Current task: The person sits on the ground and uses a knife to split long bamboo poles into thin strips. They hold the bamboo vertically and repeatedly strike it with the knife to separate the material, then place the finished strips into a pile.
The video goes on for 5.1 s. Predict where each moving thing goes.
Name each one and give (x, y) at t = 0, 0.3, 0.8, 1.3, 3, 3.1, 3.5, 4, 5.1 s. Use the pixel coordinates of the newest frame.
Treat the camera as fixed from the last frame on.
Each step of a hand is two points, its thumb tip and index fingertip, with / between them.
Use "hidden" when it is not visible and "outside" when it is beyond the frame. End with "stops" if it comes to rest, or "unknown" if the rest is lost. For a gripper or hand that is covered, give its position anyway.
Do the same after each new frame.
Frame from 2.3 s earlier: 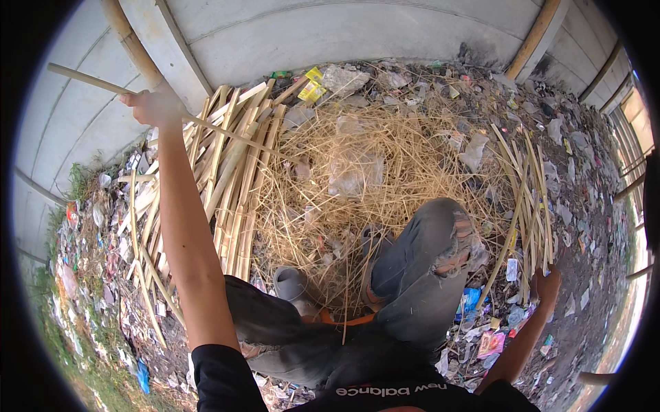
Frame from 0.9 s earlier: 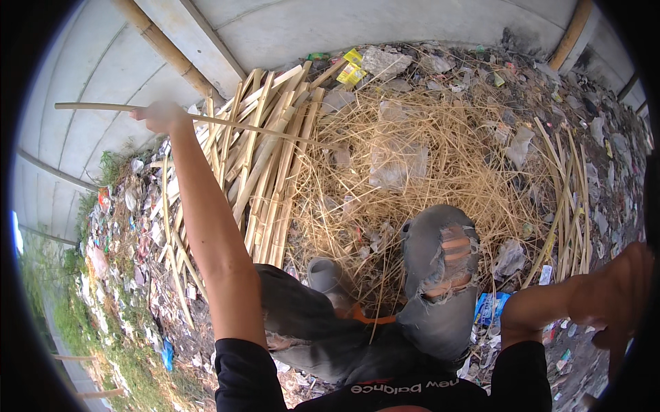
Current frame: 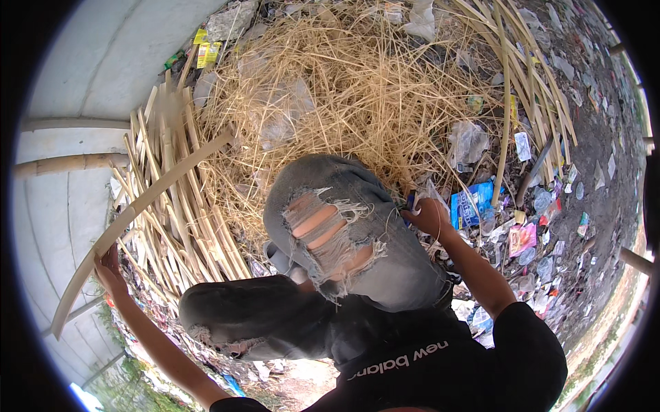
long split bamboo slat: (129, 214) (153, 232) (163, 237) (143, 245) (162, 185) (167, 179) (180, 159) (163, 173) (182, 214)
blue utility knife: (410, 202) (414, 201) (463, 169) (506, 118) (188, 143) (185, 134) (205, 100) (185, 128) (188, 170)
left hand: (94, 252)/(101, 246) (120, 282)/(125, 277) (137, 290)/(143, 284) (126, 316)/(130, 305) (170, 239)/(176, 222) (175, 237)/(181, 220) (184, 228)/(195, 211) (179, 234)/(174, 215) (191, 226)/(200, 222)
right hand: (410, 208)/(421, 208) (413, 203)/(418, 200) (460, 169)/(465, 160) (488, 111)/(489, 109) (156, 161)/(171, 132) (163, 158)/(177, 131) (174, 108)/(191, 105) (151, 129)/(165, 130) (167, 196)/(181, 188)

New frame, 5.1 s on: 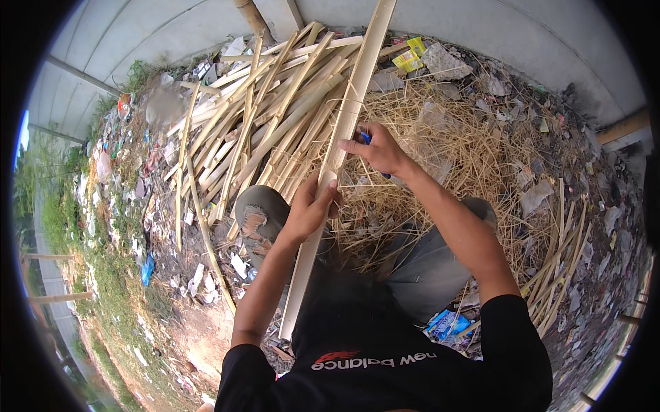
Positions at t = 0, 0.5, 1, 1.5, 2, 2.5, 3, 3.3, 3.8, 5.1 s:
long split bamboo slat: (334, 165) (344, 228) (347, 282) (311, 287) (337, 285) (357, 234) (349, 244) (347, 245) (350, 238) (344, 240)
blue utility knife: (373, 150) (374, 217) (420, 311) (398, 343) (387, 312) (401, 226) (366, 241) (370, 236) (364, 242) (362, 237)
left hand: (335, 182)/(337, 184) (339, 265)/(343, 256) (327, 326)/(339, 311) (301, 327)/(314, 310) (318, 329)/(325, 313) (356, 253)/(351, 245) (361, 245)/(356, 238) (359, 248)/(355, 237) (355, 248)/(349, 233) (346, 256)/(341, 240)
right hand: (341, 144)/(350, 148) (350, 233)/(375, 223) (409, 303)/(405, 286) (403, 334)/(388, 317) (374, 319)/(375, 297) (404, 223)/(393, 225) (363, 243)/(373, 250) (366, 238)/(381, 243) (360, 247)/(377, 248) (360, 243)/(374, 242)

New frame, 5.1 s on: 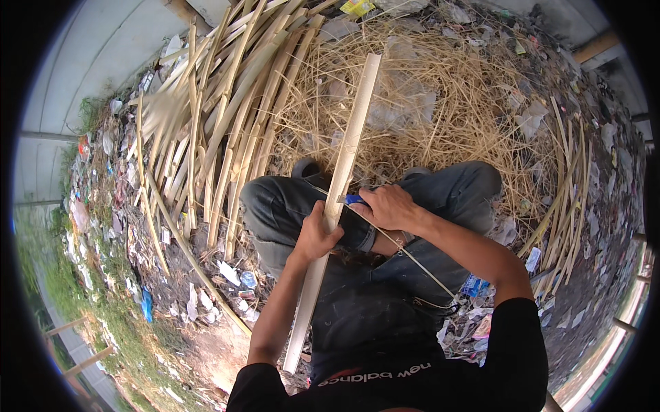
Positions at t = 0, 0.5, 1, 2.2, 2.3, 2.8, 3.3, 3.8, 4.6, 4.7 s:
long split bamboo slat: (333, 209) (358, 229) (314, 204) (294, 227) (293, 218) (346, 198) (347, 209) (345, 223) (327, 189) (333, 195)
blue utility knife: (354, 200) (491, 99) (426, 130) (499, 76) (496, 79) (359, 217) (371, 189) (430, 81) (433, 110) (426, 106)
left hand: (340, 228)/(329, 211) (318, 296)/(315, 275) (323, 236)/(323, 212) (300, 267)/(294, 231) (305, 254)/(294, 215) (356, 228)/(350, 180) (349, 252)/(356, 208) (332, 279)/(337, 237) (317, 249)/(304, 206) (321, 253)/(309, 210)
right hand: (352, 208)/(369, 202) (490, 87)/(483, 109) (421, 139)/(430, 144) (493, 72)/(494, 83) (489, 76)/(493, 82) (360, 231)/(382, 223) (367, 198)/(385, 197) (423, 78)/(437, 101) (406, 121)/(423, 124) (398, 124)/(416, 119)

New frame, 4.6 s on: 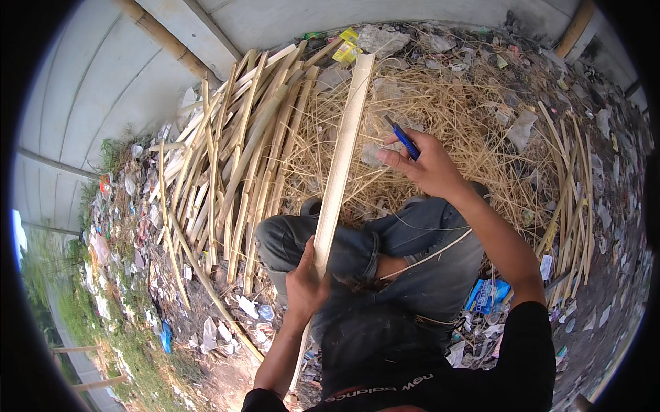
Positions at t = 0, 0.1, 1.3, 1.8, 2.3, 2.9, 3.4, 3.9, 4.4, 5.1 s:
long split bamboo slat: (328, 221) (334, 226) (337, 243) (354, 266) (338, 230) (335, 224) (340, 225) (344, 247) (345, 256) (341, 234)
blue utility knife: (405, 141) (399, 139) (353, 249) (430, 128) (412, 156) (410, 175) (375, 164) (395, 150) (419, 127) (354, 251)
left hand: (323, 274)/(309, 236) (326, 278)/(314, 240) (337, 280)/(323, 248) (339, 318)/(330, 282) (342, 277)/(344, 242) (344, 245)/(348, 226) (344, 246)/(349, 230) (338, 270)/(339, 249) (332, 291)/(330, 266) (336, 271)/(333, 248)
right hand: (381, 155)/(400, 155) (375, 158)/(395, 152) (351, 257)/(374, 252) (426, 124)/(439, 140) (405, 160)/(418, 169) (402, 182)/(416, 184) (369, 168)/(387, 178) (386, 156)/(404, 167) (395, 147)/(411, 160) (353, 259)/(375, 250)

